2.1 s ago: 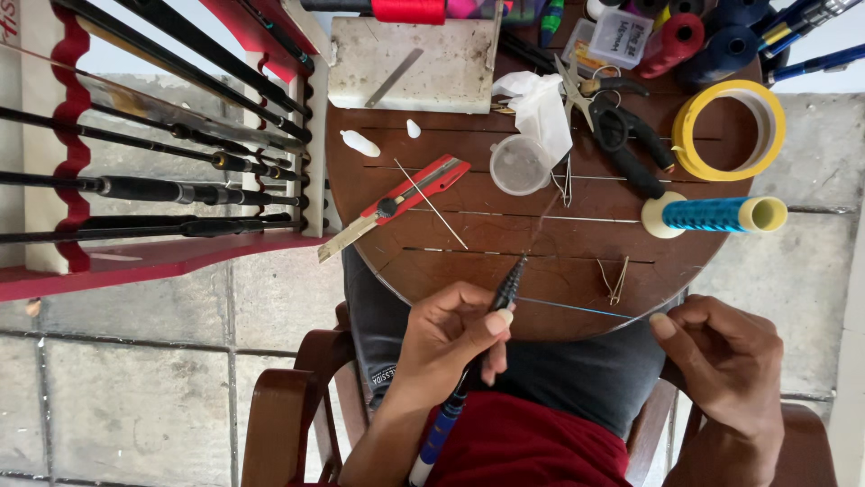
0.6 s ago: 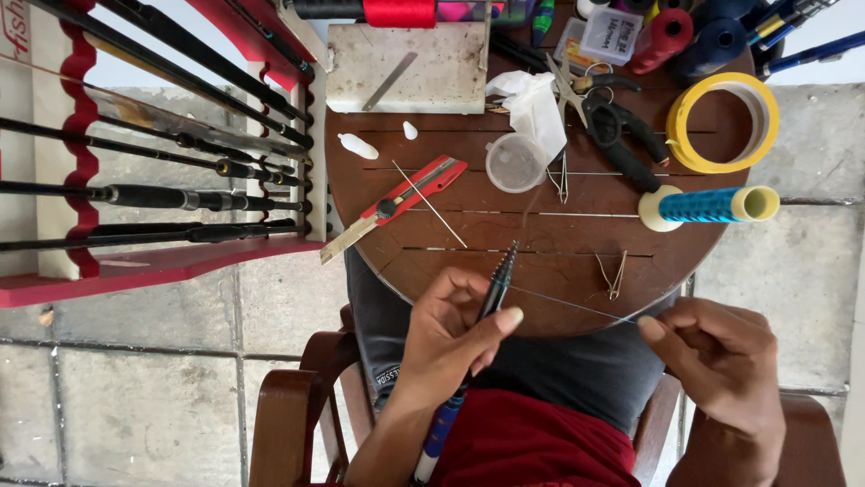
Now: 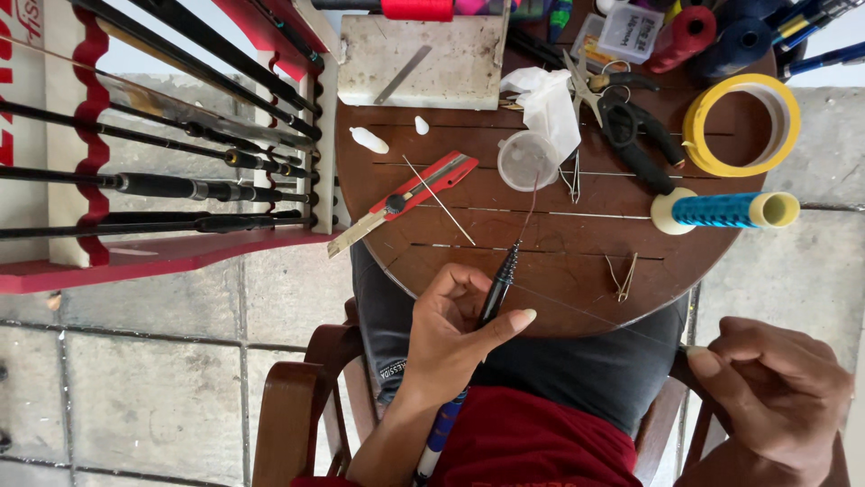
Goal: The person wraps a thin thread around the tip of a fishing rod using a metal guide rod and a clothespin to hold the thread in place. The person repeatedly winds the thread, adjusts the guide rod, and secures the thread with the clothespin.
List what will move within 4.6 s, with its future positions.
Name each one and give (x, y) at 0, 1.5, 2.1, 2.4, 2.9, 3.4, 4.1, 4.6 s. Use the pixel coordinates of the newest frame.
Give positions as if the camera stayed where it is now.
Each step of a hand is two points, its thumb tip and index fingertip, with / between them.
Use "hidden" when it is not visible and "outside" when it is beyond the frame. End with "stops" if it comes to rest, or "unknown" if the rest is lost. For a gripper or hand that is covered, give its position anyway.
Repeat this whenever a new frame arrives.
black and blue fishing rod: (462, 379) (494, 388) (497, 383) (498, 384) (504, 384) stops
left hand: (528, 315)/(489, 295) (549, 347)/(523, 328) (540, 332)/(534, 329) (542, 338)/(543, 323) (553, 348)/(537, 326) (548, 331)/(567, 335) (568, 339)/(566, 329) (580, 340)/(571, 328)
right hand: (689, 350)/(715, 375) (652, 348)/(682, 376) (647, 343)/(668, 364) (631, 338)/(645, 352) (623, 336)/(619, 333) (615, 337)/(615, 335) (610, 333)/(614, 318) (601, 331)/(608, 317)

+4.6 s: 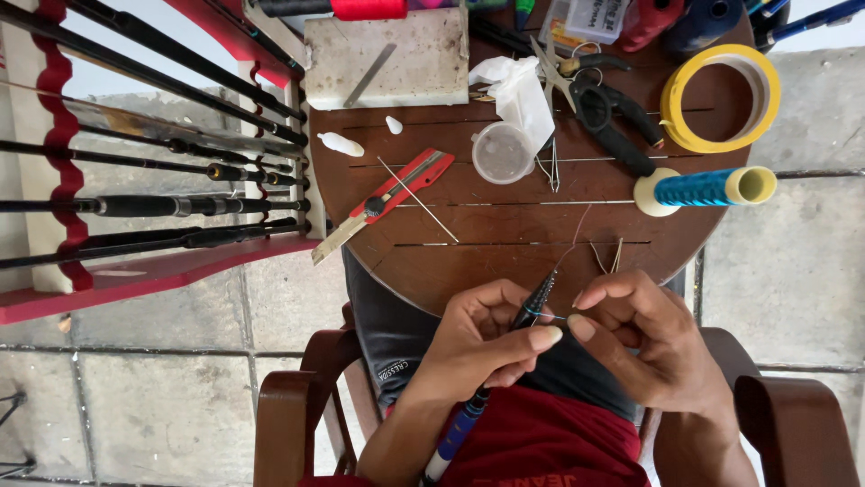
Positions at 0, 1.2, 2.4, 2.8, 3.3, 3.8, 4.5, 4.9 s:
black and blue fishing rod: (484, 387) (460, 381) (453, 365) (436, 354) (439, 346) (437, 346) (435, 348) (430, 358)
thin metal guide stick: (418, 199) (418, 199) (404, 166) (565, 194) (568, 204) (564, 203) (565, 204) (541, 297)
thin blue thread strand: (554, 317) hidden hidden hidden (509, 259) (508, 259) (507, 262) hidden
left hand: (554, 335)/(545, 323) (530, 289)/(515, 306) (510, 270)/(506, 281) (483, 258)/(484, 261) (484, 257)/(485, 260) (485, 257)/(486, 260) (483, 262)/(485, 264) (486, 276)/(481, 288)
right hand: (576, 324)/(582, 309) (563, 303)/(564, 258) (417, 213)/(419, 198) (578, 203)/(579, 203) (563, 196)/(568, 204) (560, 195)/(561, 199) (559, 197)/(564, 201) (548, 306)/(561, 300)

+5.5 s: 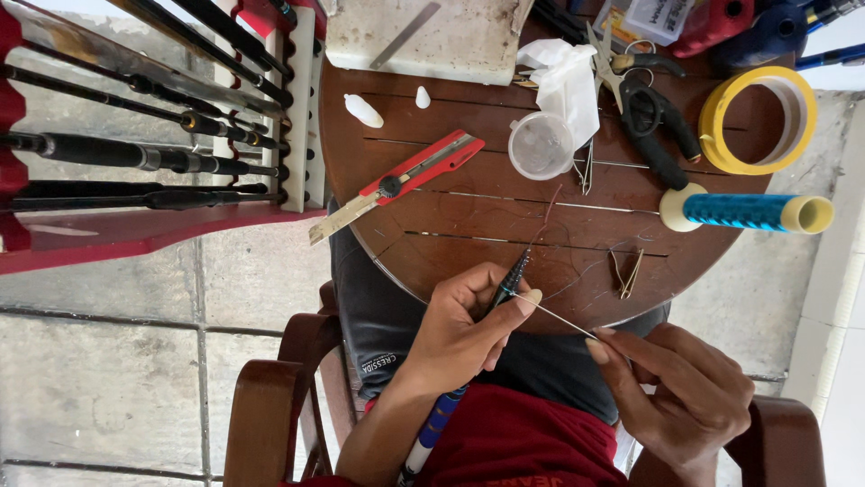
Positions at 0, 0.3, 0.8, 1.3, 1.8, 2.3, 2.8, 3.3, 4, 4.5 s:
black and blue fishing rod: (458, 377) (457, 379) (459, 382) (452, 365) (451, 362) (451, 365) (457, 377) (482, 383) (496, 384) (497, 380)
thin metal guide stick: (573, 326) (574, 330) (578, 331) (632, 208) (620, 208) (627, 215) (646, 260) (659, 318) (636, 350) (631, 347)
thin blue thread strand: hidden hidden hidden (550, 273) (549, 270) (546, 272) (554, 272) (569, 288) (613, 241) (611, 240)
left hand: (534, 297)/(524, 304) (533, 299)/(523, 307) (536, 299)/(526, 309) (519, 272)/(510, 284) (517, 271)/(510, 281) (516, 274)/(510, 283) (531, 291)/(525, 283) (530, 322)/(526, 248) (560, 330)/(527, 253) (558, 334)/(528, 257)
right hand: (591, 337)/(607, 331) (593, 342)/(609, 341) (597, 344)/(613, 341) (632, 206)/(638, 207) (613, 201)/(619, 204) (627, 211)/(630, 212) (658, 267)/(664, 272) (671, 327)/(682, 328) (644, 360)/(661, 360) (633, 353)/(651, 350)

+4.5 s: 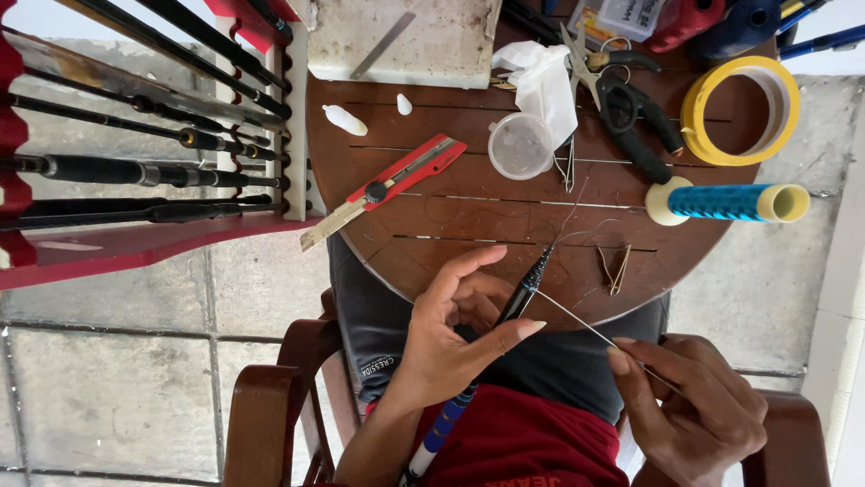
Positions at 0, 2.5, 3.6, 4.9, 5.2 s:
black and blue fishing rod: (473, 375) (493, 363) (474, 375) (491, 377) (489, 377)
thin metal guide stick: (605, 338) (423, 195) stops
metal wire clothespin: (615, 271) (615, 271) (630, 280) (596, 320) (594, 320)
thin blue thread strand: (581, 233) hidden (589, 277) (616, 263) (614, 263)
left hand: (532, 328)/(502, 253) (548, 289)/(544, 257) (554, 306)/(561, 280) (564, 317)/(569, 320) (562, 317)/(570, 318)
right hand: (609, 344)/(626, 341) outside (624, 301)/(627, 299) (591, 350)/(640, 330) (589, 351)/(637, 327)

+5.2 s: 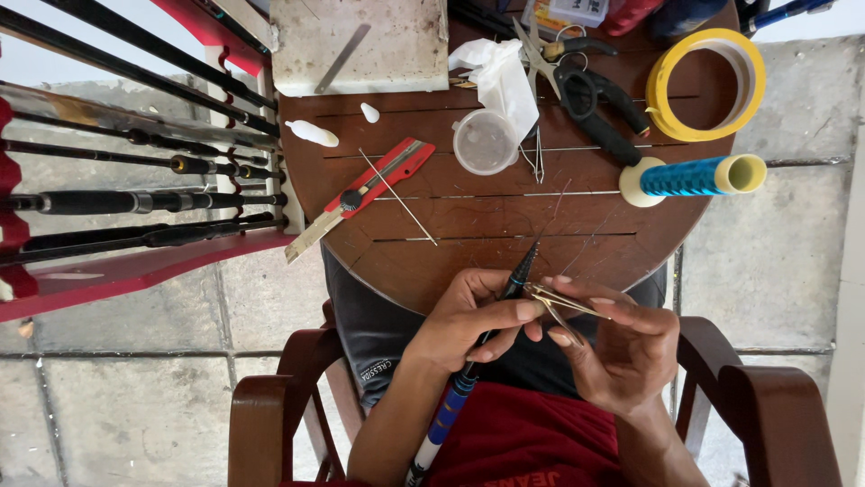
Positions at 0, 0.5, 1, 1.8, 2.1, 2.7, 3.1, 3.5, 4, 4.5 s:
black and blue fishing rod: (466, 372) (468, 372) (470, 372) (420, 360) (390, 360) (355, 362) (354, 358) (362, 354) (385, 355) (442, 375)
metal wire clothespin: (561, 307) (562, 306) (565, 305) (583, 274) (556, 280) stops
thin blue thread strand: (581, 249) (584, 247) (585, 247) (523, 250) (496, 249) (479, 244) (446, 255) (415, 273) hidden hidden
left hand: (533, 307)/(543, 308) (534, 308)/(546, 309) (539, 307)/(546, 310) (463, 284)/(471, 279) (416, 281)/(425, 277) (361, 281)/(370, 280) (357, 279)/(367, 279) (368, 275)/(378, 274) (403, 270)/(408, 267) (490, 309)/(488, 307)
right hand: (563, 339)/(605, 312) (565, 336)/(608, 313) (569, 332)/(608, 312) (602, 232)/(621, 245) (589, 220)/(590, 188) (598, 205)/(591, 199) (550, 231)/(548, 227) (471, 282)/(455, 257) (522, 290)/(514, 285) (526, 306)/(522, 305)

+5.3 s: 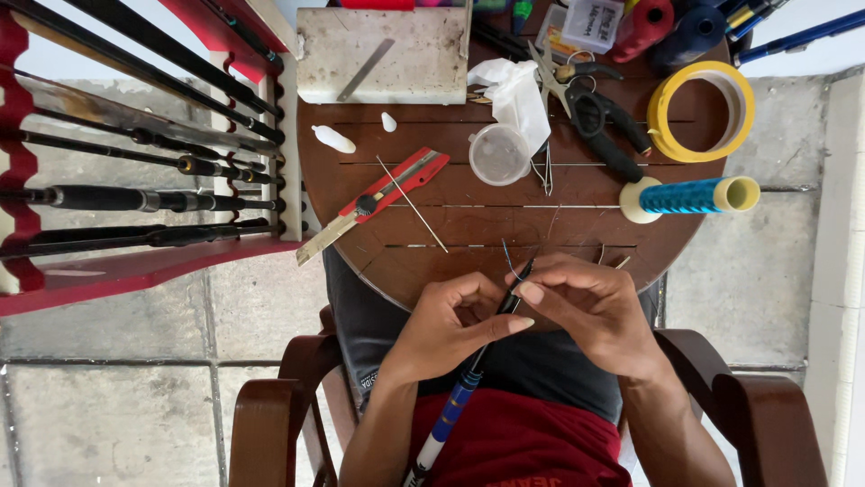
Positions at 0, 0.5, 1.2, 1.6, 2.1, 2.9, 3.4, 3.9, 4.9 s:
black and blue fishing rod: (472, 375) (470, 373) (466, 374) (471, 378) (476, 376) (484, 363) (472, 369) (474, 370) (479, 373)
left hand: (521, 321)/(509, 310) (520, 325)/(506, 318) (515, 312)/(518, 299) (524, 317)/(521, 307) (527, 336)/(515, 321) (545, 299)/(540, 282) (524, 309)/(518, 292) (525, 313)/(514, 277) (527, 318)/(515, 282)
right hand: (522, 293)/(516, 296) (526, 288)/(520, 289) (536, 280)/(529, 273) (527, 287)/(524, 291) (539, 276)/(535, 275) (553, 259)/(550, 257) (576, 318)/(559, 327) (566, 321)/(561, 314) (567, 318)/(562, 312)

